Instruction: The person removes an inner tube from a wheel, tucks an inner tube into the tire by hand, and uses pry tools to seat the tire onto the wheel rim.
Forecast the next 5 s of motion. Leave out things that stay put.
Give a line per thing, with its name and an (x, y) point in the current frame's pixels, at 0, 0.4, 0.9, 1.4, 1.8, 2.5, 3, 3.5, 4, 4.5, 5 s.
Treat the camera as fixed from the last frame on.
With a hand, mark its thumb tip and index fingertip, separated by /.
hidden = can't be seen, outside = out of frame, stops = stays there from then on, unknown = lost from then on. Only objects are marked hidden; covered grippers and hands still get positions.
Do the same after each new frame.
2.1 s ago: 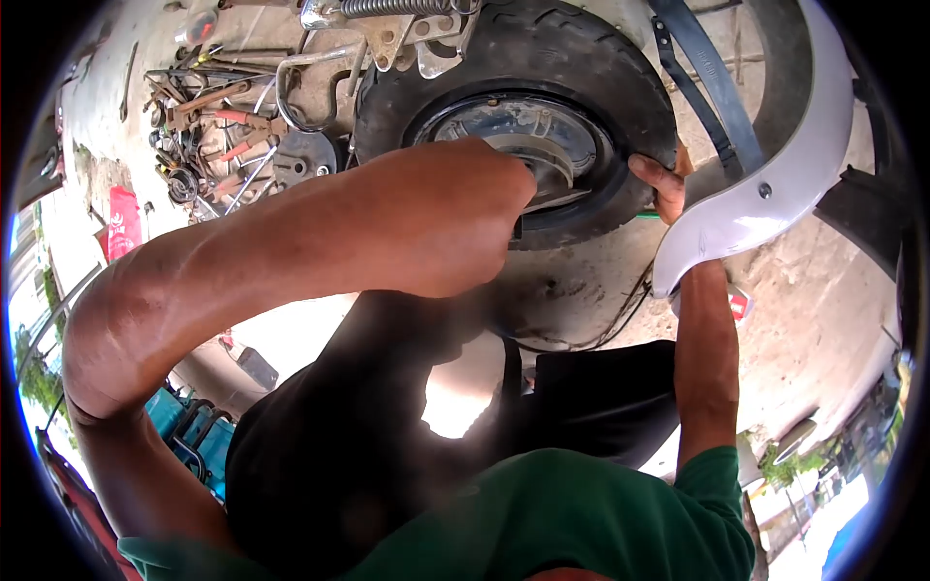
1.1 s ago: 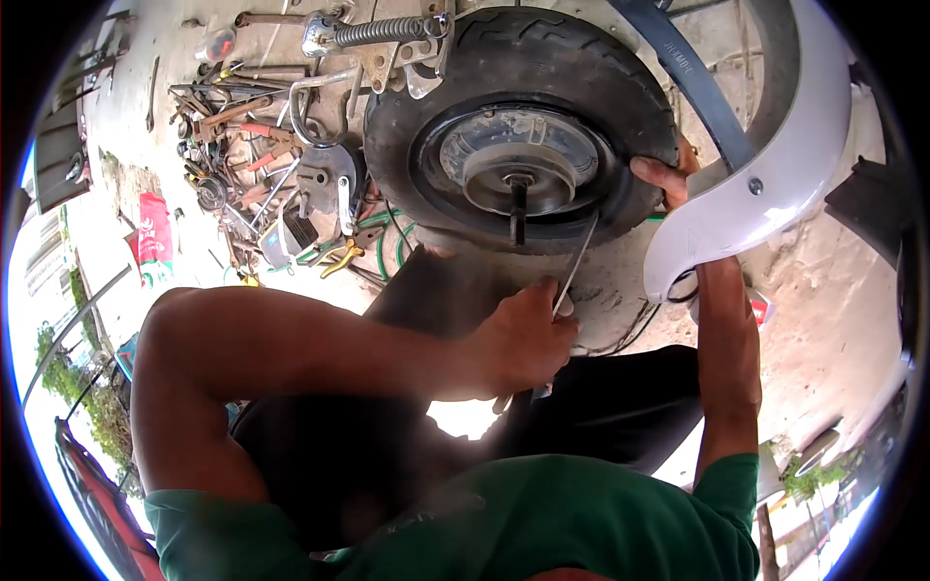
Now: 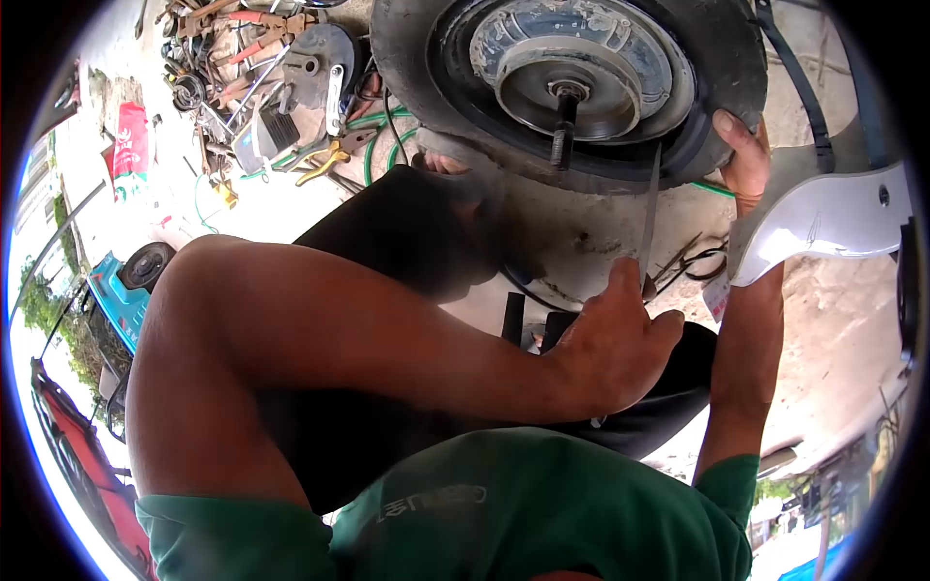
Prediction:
scooter wheel with black tire: (570, 61) (570, 60) (563, 56) (551, 45) (559, 43) (560, 42) (566, 47) (569, 49) (575, 52) stops
metal tire lever with red band: (644, 270) (648, 274) (654, 250) (644, 236) (630, 241) (601, 218) (548, 262) (525, 282) stops
left hand: (668, 323)/(633, 303) (670, 322)/(642, 311) (671, 308)/(660, 305) (659, 291)/(642, 283) (640, 289)/(628, 292) (585, 268)/(590, 261) (529, 318)/(525, 305) (437, 44)/(402, 7) (445, 24)/outside (439, 58)/(431, 29) (448, 65)/(424, 32)
right hand: (719, 113)/(706, 69) (717, 113)/(714, 70) (711, 114)/(714, 73) (703, 101)/(684, 77) (682, 116)/(681, 91) (676, 122)/(696, 94) (682, 129)/(696, 105) (665, 126)/(689, 110) (676, 122)/(686, 112) (687, 102)/(691, 96) (699, 114)/(698, 88)

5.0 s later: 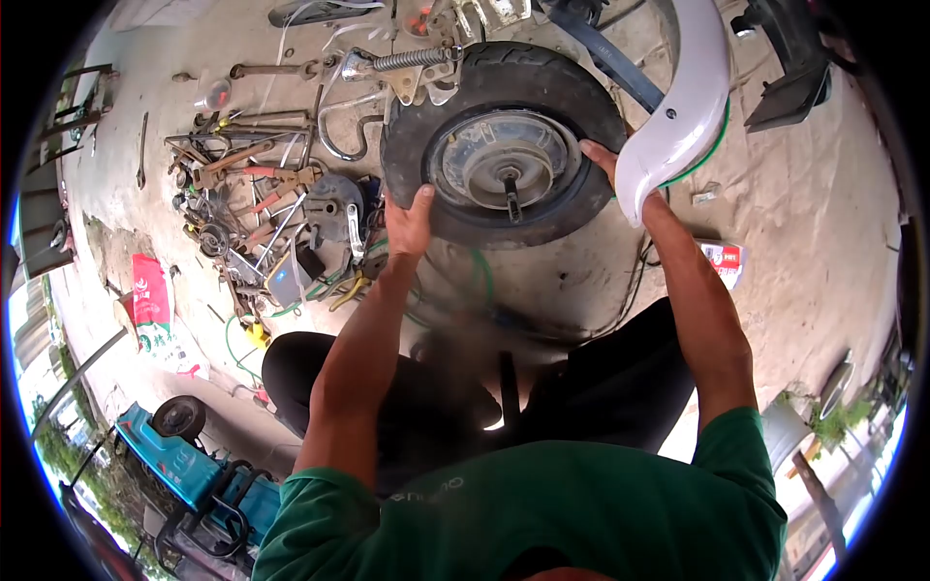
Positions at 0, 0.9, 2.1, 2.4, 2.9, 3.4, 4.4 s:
metal tire lever with red band: (535, 330) (535, 330) (547, 321) (594, 332) (493, 254) (423, 200) (476, 237)
left hand: (430, 186)/(406, 167) (431, 190)/(386, 198) (513, 323)/(514, 317) (586, 341)/(589, 330) (492, 335)/(508, 256) (408, 202)/(446, 191) (474, 242)/(484, 221)
right hand: (593, 149)/(588, 131) (584, 141)/(591, 119) (585, 150)/(586, 134) (602, 130)/(584, 123) (578, 153)/(593, 126) stops

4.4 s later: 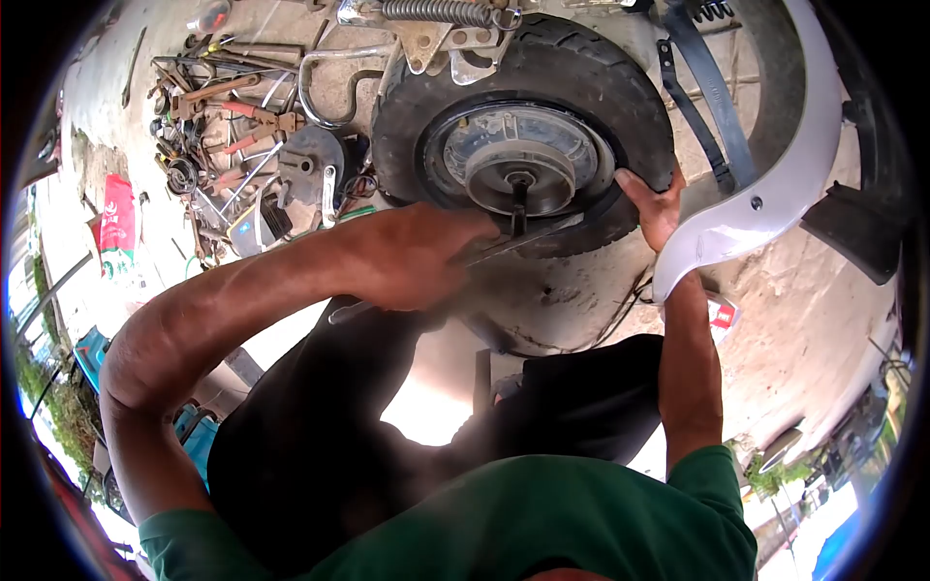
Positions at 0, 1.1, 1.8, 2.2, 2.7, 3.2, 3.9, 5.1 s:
scooter wheel with black tire: (523, 145) (522, 145) (520, 145) (521, 148) (519, 146) (527, 154) (526, 149) (504, 144)
metal tire lever with red band: (468, 259) (506, 223) (508, 215) (573, 297) (599, 322) (587, 291) (582, 275) (550, 323)
left hand: (464, 269)/(482, 238) (489, 232)/(503, 222) (501, 224)/(516, 210) (584, 323)/(561, 326) (610, 332)/(603, 333) (599, 308)/(587, 301) (591, 303)/(577, 288) (506, 358)/(492, 348)
right hand: (618, 172)/(640, 143) (620, 172)/(636, 142) (617, 171)/(635, 142) (626, 173)/(630, 145) (614, 167)/(626, 137) (627, 162)/(632, 140) (662, 163)/(620, 119) (619, 167)/(623, 157)

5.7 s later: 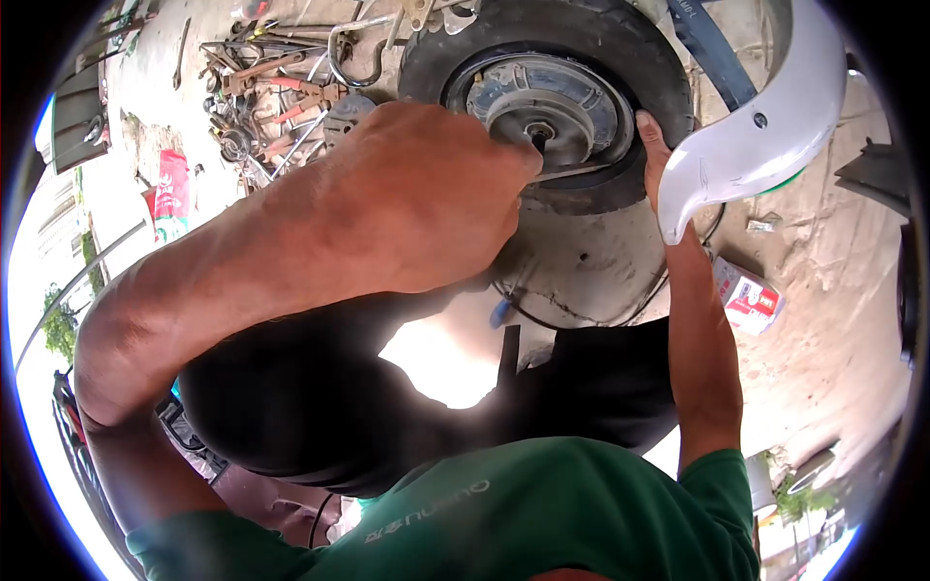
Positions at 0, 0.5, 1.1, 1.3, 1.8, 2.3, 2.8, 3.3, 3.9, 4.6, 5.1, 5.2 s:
metal tire lever with red band: (541, 177) (553, 161) (569, 148) (568, 143) (551, 146) (575, 266) (576, 279) (575, 289) stops
left hand: (493, 198)/(492, 177) (509, 170)/(517, 166) (510, 147)/(515, 144) (509, 152)/(522, 143) (521, 154)/(530, 139) (569, 305)/(551, 294) (586, 333)/(572, 321) (538, 319)/(532, 313) (448, 118)/(395, 92) (450, 106)/(436, 69) (453, 128)/(444, 98) (455, 134)/(448, 105)
right hand: (643, 115)/(645, 114) (640, 109)/(674, 109) (643, 113)/(672, 112) (642, 113)/(674, 113) (641, 112)/(674, 114) (668, 141)/(645, 119) (661, 125)/(651, 112) (667, 129)/(654, 111) (638, 113)/(652, 100) (633, 144)/(659, 137) (647, 124)/(667, 117) (646, 116)/(668, 113)

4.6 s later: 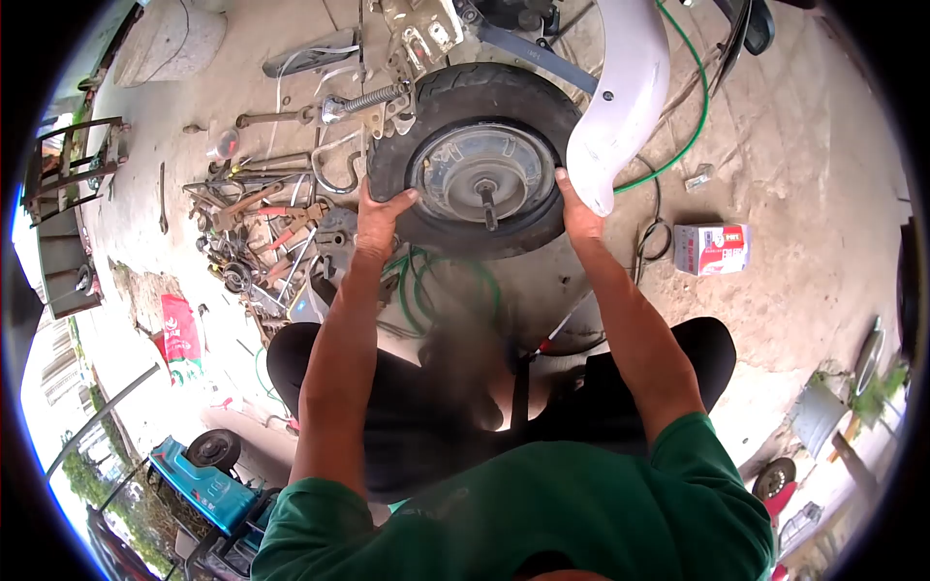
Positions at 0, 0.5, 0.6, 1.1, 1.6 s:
left hand: (415, 193)/(395, 168) (422, 209)/(408, 190) (425, 214)/(412, 195) (442, 229)/(429, 211) (413, 170)/(384, 154)
right hand: (560, 169)/(580, 155) (558, 147)/(573, 135) (555, 141)/(571, 131) (593, 141)/(583, 130) (572, 149)/(573, 139)

